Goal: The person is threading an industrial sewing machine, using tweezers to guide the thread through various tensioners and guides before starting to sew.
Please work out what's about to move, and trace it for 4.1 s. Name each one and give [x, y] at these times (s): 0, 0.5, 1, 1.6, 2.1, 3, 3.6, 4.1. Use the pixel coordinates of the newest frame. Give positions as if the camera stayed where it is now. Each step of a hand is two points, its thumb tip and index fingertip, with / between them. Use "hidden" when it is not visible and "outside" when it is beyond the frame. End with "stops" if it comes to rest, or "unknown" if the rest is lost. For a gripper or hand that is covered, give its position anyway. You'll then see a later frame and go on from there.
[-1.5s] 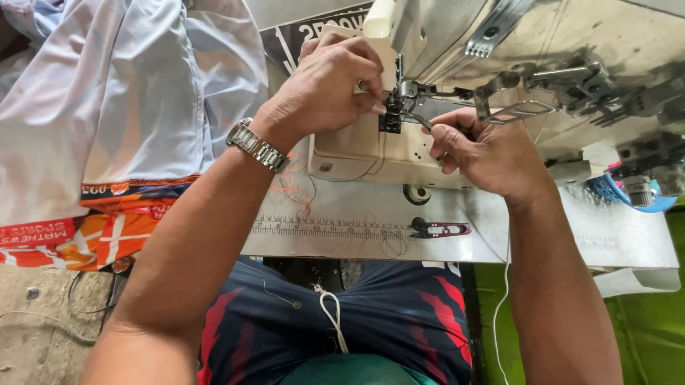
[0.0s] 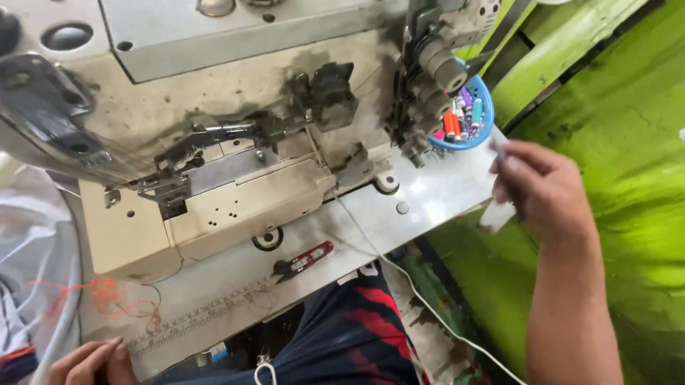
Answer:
red thread snips: [305, 261] [305, 261] [305, 261] [302, 273] [317, 257] [139, 321] [297, 252] [305, 247]
tangle of orange thread: [105, 294] [105, 294] [105, 294] hidden hidden outside hidden hidden
left hand: [124, 339]/[122, 337] [162, 328]/[159, 322] outside [113, 307]/[126, 299] [133, 312]/[132, 319] outside outside outside
right hand: [502, 169]/[490, 155] [381, 108]/[377, 98] unknown

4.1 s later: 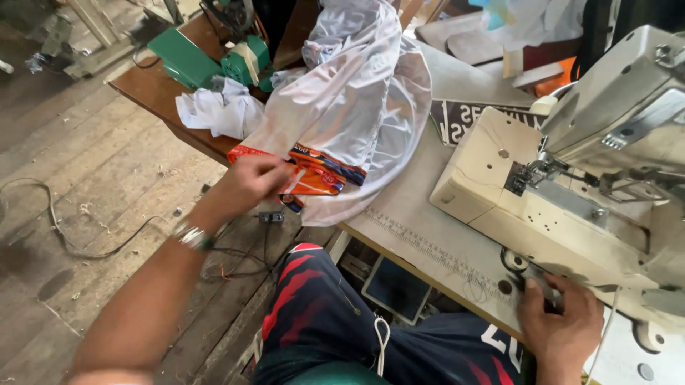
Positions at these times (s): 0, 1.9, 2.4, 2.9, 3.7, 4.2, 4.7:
red thread snips: [546, 290] [541, 305] stops
white jersey with orange trim: [332, 112] hidden [311, 103] [311, 103] [311, 103] [311, 103] hidden
white jersey with navy print: hidden [447, 147] [447, 147] [430, 177] [442, 138] [443, 109] [357, 123]
right hand: [531, 284]/[548, 277] [410, 294]/[405, 237] unknown

